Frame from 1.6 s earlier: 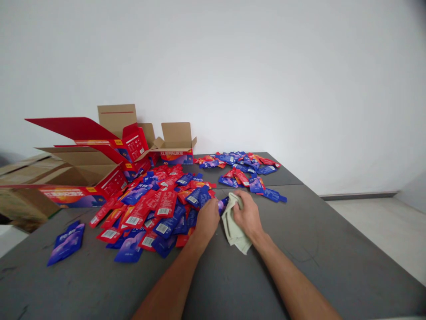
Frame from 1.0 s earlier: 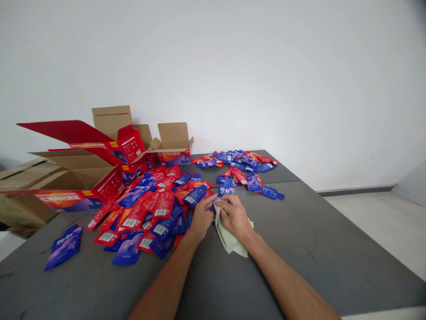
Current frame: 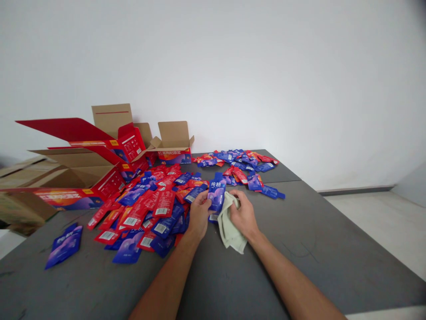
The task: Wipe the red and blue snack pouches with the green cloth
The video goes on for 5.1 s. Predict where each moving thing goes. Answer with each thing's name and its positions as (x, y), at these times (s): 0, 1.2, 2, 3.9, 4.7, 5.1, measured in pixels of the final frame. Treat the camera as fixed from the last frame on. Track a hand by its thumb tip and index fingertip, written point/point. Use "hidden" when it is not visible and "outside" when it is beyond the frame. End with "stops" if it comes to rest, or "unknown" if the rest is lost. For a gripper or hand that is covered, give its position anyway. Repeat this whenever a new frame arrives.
light green cloth: (230, 228) (231, 228) (236, 233) (242, 228) (241, 235) (240, 235)
red snack pouch: hidden hidden hidden (222, 192) (223, 199) (220, 201)
left hand: (214, 199)/(211, 192) (220, 203)/(221, 192) (220, 209)/(221, 203) (211, 194)/(214, 192) (213, 196)/(213, 200) (216, 200)/(220, 200)
right hand: (233, 204)/(229, 194) (231, 202)/(221, 195) (234, 205)/(225, 201) (237, 200)/(237, 184) (231, 208)/(227, 193) (234, 208)/(226, 204)

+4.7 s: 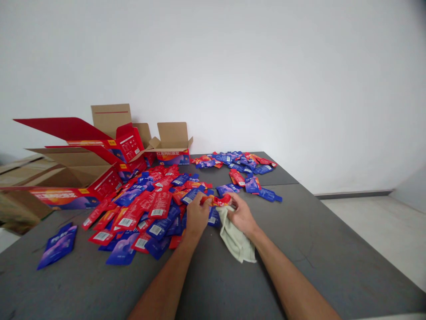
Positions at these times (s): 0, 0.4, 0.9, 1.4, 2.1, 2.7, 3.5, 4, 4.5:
light green cloth: (236, 238) (235, 238) (236, 231) (235, 231) (235, 234) (227, 234) (228, 237) (227, 231) (224, 232)
left hand: (209, 198)/(208, 202) (212, 202)/(216, 202) (211, 199)/(212, 201) (219, 206)/(219, 211) (219, 205)/(218, 206) (222, 217)/(222, 193) (217, 205)/(210, 189) (220, 202)/(221, 197) (216, 199)/(220, 193)
right hand: (227, 211)/(223, 196) (230, 210)/(222, 207) (235, 200)/(233, 199) (237, 201)/(232, 198) (235, 203)/(230, 200) (225, 205)/(218, 201) (227, 210)/(216, 205) (232, 205)/(228, 199) (226, 206)/(217, 200)

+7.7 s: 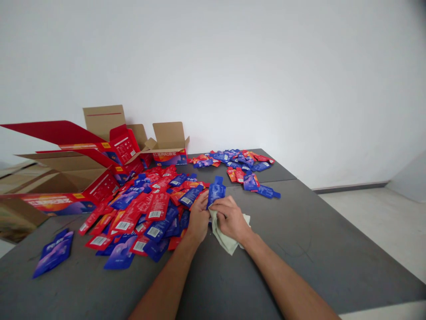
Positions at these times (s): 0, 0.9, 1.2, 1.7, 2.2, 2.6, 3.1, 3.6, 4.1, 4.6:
light green cloth: (226, 236) (224, 232) (228, 228) (224, 228) (220, 232) (220, 230) (224, 223) (226, 219) (228, 234) (231, 233)
blue snack pouch: (216, 193) (209, 193) (210, 201) (213, 201) (210, 191) (210, 194) (214, 199) (215, 203) (218, 194) (196, 194)
left hand: (213, 214)/(213, 192) (207, 200)/(207, 191) (206, 202)/(204, 190) (213, 204)/(215, 196) (213, 200)/(210, 190) (212, 200)/(209, 191) (216, 218)/(216, 191) (218, 220)/(220, 192) (216, 213)/(216, 191) (205, 205)/(207, 197)
right hand: (220, 212)/(208, 210) (224, 211)/(212, 206) (231, 206)/(222, 198) (227, 206)/(220, 200) (213, 217)/(210, 199) (219, 210)/(215, 194) (227, 204)/(219, 196) (229, 204)/(218, 194) (224, 213)/(209, 205) (228, 210)/(217, 202)

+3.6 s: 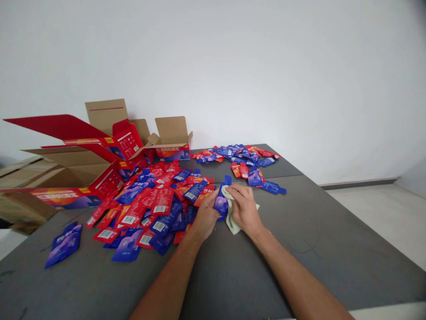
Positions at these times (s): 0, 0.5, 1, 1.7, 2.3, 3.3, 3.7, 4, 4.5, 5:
light green cloth: (232, 215) (234, 230) (236, 228) (260, 220) (265, 217) (241, 215) (239, 224) (237, 222) (233, 226) (238, 224)
blue snack pouch: (222, 198) (223, 189) (201, 189) hidden hidden hidden hidden hidden hidden hidden
blue snack pouch: (256, 178) (256, 178) (256, 178) (256, 178) (254, 180) (222, 195) (217, 196) (215, 198) (217, 193) (220, 194)
left hand: (223, 215)/(225, 187) (222, 209)/(221, 186) (209, 200)/(212, 193) (252, 192)/(257, 182) (258, 187)/(261, 185) (219, 196)/(214, 194) (225, 200)/(221, 192) (221, 196)/(218, 192) (224, 200)/(218, 199) (226, 201)/(222, 190)
right hand: (235, 199)/(223, 189) (230, 209)/(214, 200) (234, 206)/(222, 198) (261, 192)/(258, 188) (267, 192)/(265, 187) (244, 191)/(241, 184) (233, 198)/(229, 191) (233, 199)/(229, 191) (229, 202)/(224, 194) (233, 202)/(225, 195)

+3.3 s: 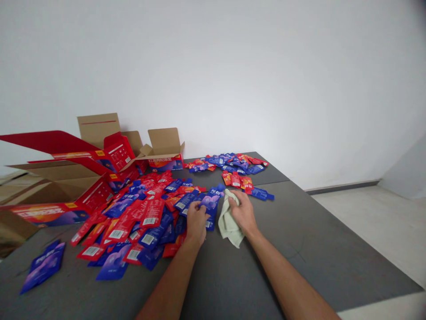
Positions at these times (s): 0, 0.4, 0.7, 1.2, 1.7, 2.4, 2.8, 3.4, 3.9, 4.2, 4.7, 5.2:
light green cloth: (229, 223) (226, 231) (224, 230) (220, 234) (225, 232) (224, 226) (222, 238) (222, 231) (217, 238) (222, 227) (217, 243) (222, 237)
blue snack pouch: (211, 204) (206, 205) (204, 207) (206, 202) (209, 202) (214, 212) (207, 199) (204, 200) (210, 201) (211, 210) (208, 200) (193, 199)
left hand: (208, 205)/(203, 203) (212, 208)/(209, 201) (209, 204)/(207, 201) (211, 209)/(207, 208) (213, 210)/(210, 199) (217, 224)/(222, 200) (210, 214)/(208, 195) (207, 207)/(201, 197) (203, 200)/(206, 194) (209, 204)/(211, 197) (203, 204)/(206, 195) (199, 204)/(200, 197)
right hand: (231, 198)/(229, 192) (220, 206)/(217, 200) (221, 207)/(217, 200) (216, 210)/(212, 203) (220, 210)/(213, 203) (223, 205)/(215, 197) (215, 217)/(204, 211) (220, 206)/(216, 200) (210, 216)/(203, 209) (223, 204)/(217, 195) (208, 221)/(197, 216) (215, 213)/(209, 207)

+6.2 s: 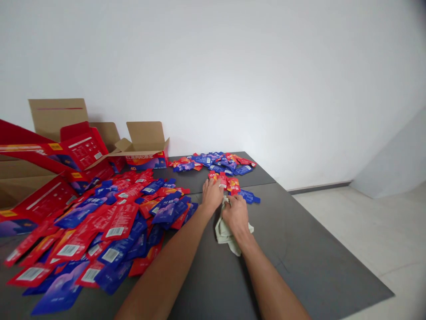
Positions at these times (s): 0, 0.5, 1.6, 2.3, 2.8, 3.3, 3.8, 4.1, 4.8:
light green cloth: (228, 233) (227, 230) (205, 247) (201, 247) (206, 243) (196, 253) (206, 238) (198, 257) (224, 244)
red snack pouch: (213, 177) (215, 177) (192, 202) (192, 203) (188, 205) (186, 203) (192, 218) (191, 202) (163, 202)
red snack pouch: (222, 180) (223, 180) (218, 216) (218, 216) (218, 216) (218, 216) (218, 216) (218, 216) (221, 202)
left hand: (221, 187)/(221, 180) (223, 187)/(220, 181) (194, 226)/(197, 196) (193, 227)/(195, 198) (187, 220)/(182, 194) (183, 206)/(188, 198) (191, 211)/(198, 201) (187, 208)/(191, 197) (175, 209)/(177, 205)
right hand: (228, 203)/(224, 201) (229, 202)/(225, 199) (200, 218)/(191, 211) (197, 220)/(187, 214) (204, 211)/(200, 204) (191, 223)/(183, 215) (208, 208)/(202, 197) (191, 224)/(180, 217) (219, 215)/(221, 210)

